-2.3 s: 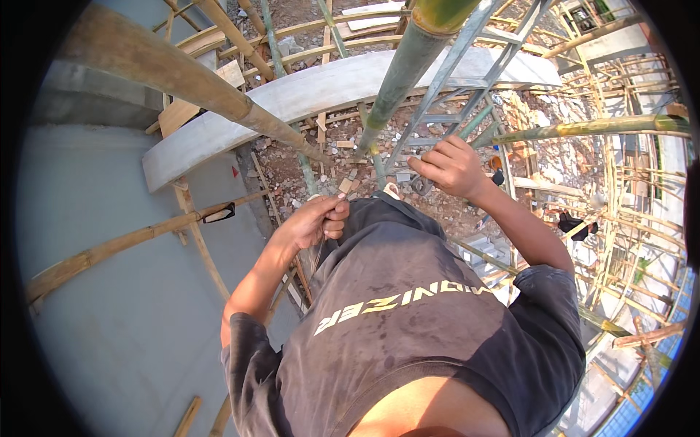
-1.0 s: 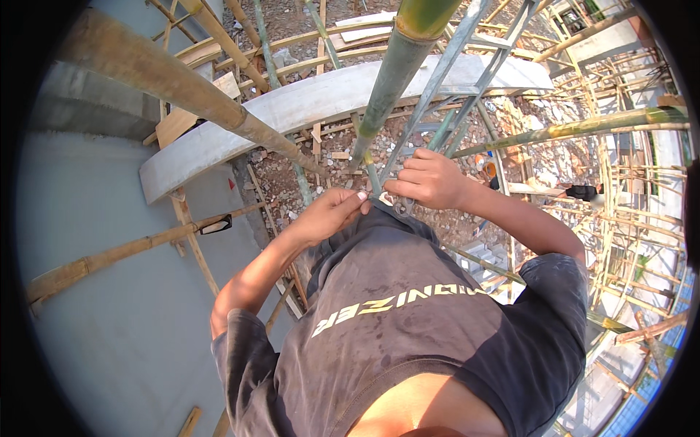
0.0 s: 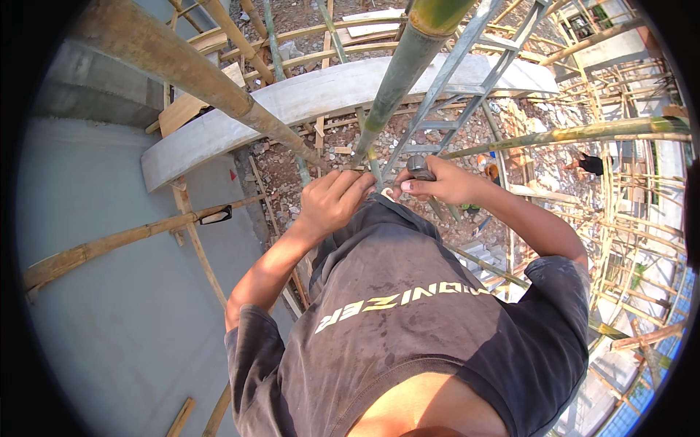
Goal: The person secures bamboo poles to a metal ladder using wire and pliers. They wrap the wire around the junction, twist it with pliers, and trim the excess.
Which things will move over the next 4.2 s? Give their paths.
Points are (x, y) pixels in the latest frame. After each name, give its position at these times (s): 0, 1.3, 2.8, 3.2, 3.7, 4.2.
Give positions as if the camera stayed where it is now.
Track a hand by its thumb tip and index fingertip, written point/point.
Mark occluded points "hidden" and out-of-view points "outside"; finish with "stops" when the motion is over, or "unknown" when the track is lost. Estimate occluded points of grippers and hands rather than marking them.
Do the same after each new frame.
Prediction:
green-handled pliers: (423, 177) (436, 168) (443, 181) (445, 203) (452, 190) (456, 189)
thin length of tie wire: (388, 182) (397, 172) (395, 192) (388, 178) (394, 208) (394, 172)
left hand: (367, 189)/(368, 177) (373, 181)/(376, 168) (366, 201)/(370, 204) (357, 181)/(359, 189) (371, 210)/(367, 214) (361, 176)/(361, 178)
right hand: (403, 187)/(397, 189) (414, 181)/(410, 186) (423, 187)/(423, 182) (431, 200)/(430, 193) (433, 199)/(434, 188) (438, 189)/(436, 168)

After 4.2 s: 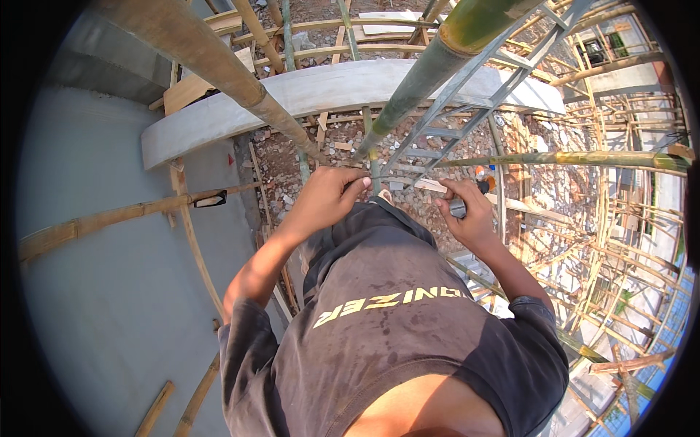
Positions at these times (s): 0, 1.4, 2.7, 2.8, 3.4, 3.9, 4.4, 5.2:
green-handled pliers: (459, 205) (545, 205) (422, 208) (422, 212) (424, 212) (443, 196) (435, 194) (464, 204)
thin length of tie wire: (400, 181) (411, 182) (379, 205) (379, 208) (379, 203) (382, 221) (386, 189) (389, 235)
left hand: (368, 182)/(366, 183) (338, 194)/(332, 188) (350, 209)/(345, 201) (351, 210)/(343, 209) (346, 198)/(347, 185) (364, 221)/(359, 240) (345, 201)/(354, 180) (368, 228)/(338, 244)
right hand: (441, 203)/(442, 182) (546, 180)/(546, 173) (418, 216)/(404, 201) (418, 217)/(406, 204) (418, 215)/(410, 200) (415, 220)/(409, 214) (419, 196)/(421, 191) (427, 236)/(422, 231)

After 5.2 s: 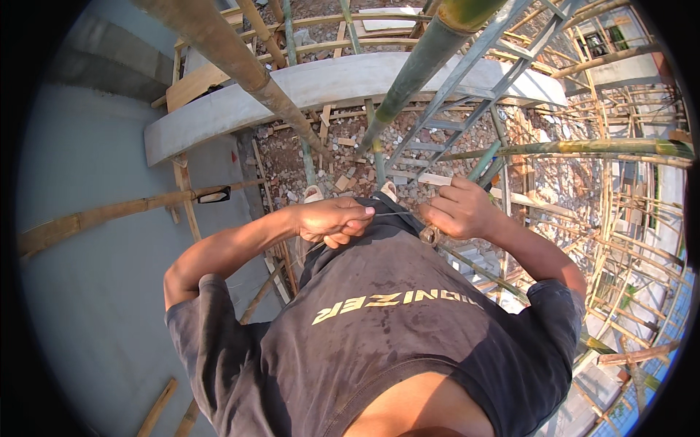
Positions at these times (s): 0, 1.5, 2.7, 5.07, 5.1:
green-handled pliers: (470, 180) (505, 143) (443, 200) (496, 181) (497, 177)
thin length of tie wire: (396, 213) (402, 190) (396, 199) (376, 161) (376, 160)
left hand: (374, 206)/(345, 224) (351, 204)/(325, 226) (359, 196)/(341, 193) (295, 162)/(290, 146) (291, 160)/(280, 138)
right hand: (434, 214)/(429, 208) (466, 177)/(467, 174) (442, 209)/(446, 203) (490, 180)/(484, 170) (490, 177)/(486, 168)

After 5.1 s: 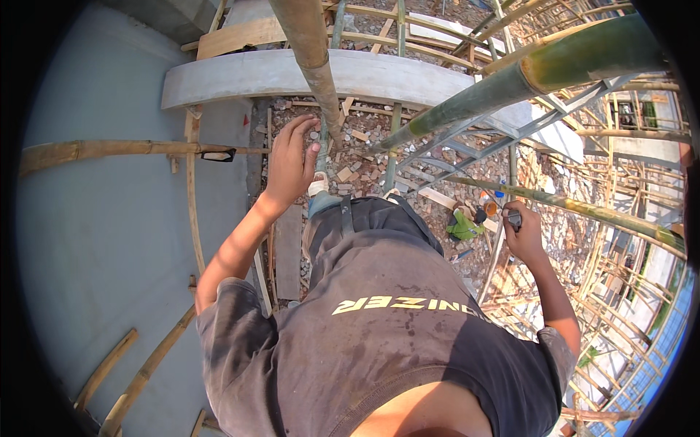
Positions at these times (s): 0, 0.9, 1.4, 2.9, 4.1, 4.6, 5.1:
green-handled pliers: (513, 220) (527, 231) (538, 232) (478, 196) (542, 203) (417, 174) (369, 161)
thin length of tie wire: (410, 173) (429, 190) (431, 202) (454, 178) (377, 170) hidden hidden
left hand: (327, 148)/(320, 122) (346, 183)/(328, 187) (345, 178)/(354, 228) (431, 169)/(422, 164) (362, 174)/(363, 161) (413, 213)/(411, 175) (384, 183)/(372, 176)
right hand: (507, 218)/(506, 209) (521, 222)/(522, 214) (536, 223)/(537, 217) (465, 195)/(471, 179) (572, 214)/(565, 206) (435, 145)/(426, 151) (656, 231)/(674, 198)

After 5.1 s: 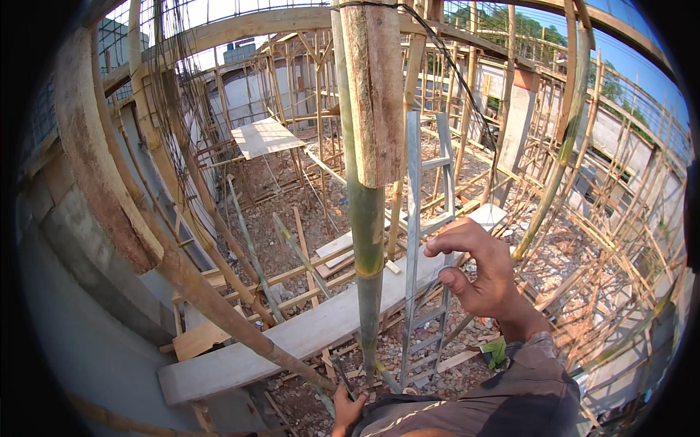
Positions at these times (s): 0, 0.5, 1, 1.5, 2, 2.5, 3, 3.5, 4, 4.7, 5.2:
green-handled pliers: (347, 388) (339, 383) (339, 389) (336, 397) (327, 403) (320, 402) (316, 406) (320, 413) (333, 418) (340, 421) (334, 419)
dark multi-strand binding wire: (448, 60) (436, 36) (417, 40) (360, 26) (362, 7) (363, 12) (353, 19) (332, 29) (345, 24) (339, 9) (339, 10)
left hand: (367, 394)/(357, 396) (359, 395)/(354, 395) (354, 391)/(352, 393) (346, 393)/(347, 395) (334, 399)/(333, 401) (328, 397)/(330, 403) (324, 403)/(328, 407) (331, 415)/(321, 407) (328, 407)/(327, 407) (328, 406)/(335, 407) (326, 412)/(335, 413)
right hand: (436, 278)/(432, 244) (465, 83)/(456, 79) (425, 111)/(404, 102) (309, 49)/(299, 36) (321, 12)/(309, 11) (318, 17)/(330, 21) (307, 28)/(303, 28) (478, 84)/(465, 70) (314, 44)/(277, 65) (320, 35)/(316, 25) (362, 14)/(358, 8)

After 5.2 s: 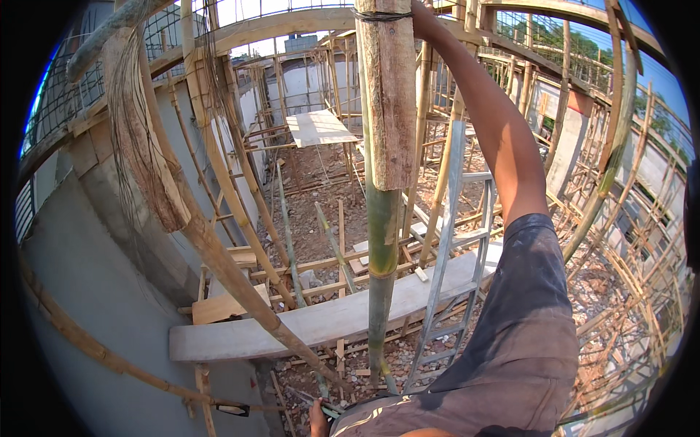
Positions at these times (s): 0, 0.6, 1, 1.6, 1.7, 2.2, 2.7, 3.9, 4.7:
green-handled pliers: (322, 408) (322, 406) (323, 409) (326, 409) (328, 408) (333, 405) (331, 394) (347, 377) (348, 372)
thin length of tie wire: hidden hidden hidden hidden hidden hidden hidden (439, 419) (425, 413)
dark multi-strand binding wire: (383, 15) (385, 19) (380, 22) (381, 21) (383, 18) (386, 28) (380, 32) hidden (487, 111)
left hand: (315, 399)/(324, 403) (319, 399)/(328, 401) (318, 399)/(328, 402) (319, 400)/(328, 402) (322, 399)/(330, 401) (326, 396)/(334, 399) (336, 390)/(341, 393) (356, 385)/(356, 387) (355, 381)/(354, 384)
right hand: (405, 20)/(401, 14) (407, 21)/(408, 23) (411, 27)/(411, 32) (416, 2)/(428, 8) outside/(430, 1) (456, 22)/(465, 10) (406, 281)/(407, 268) (358, 169)/(414, 139) (430, 14)/outside

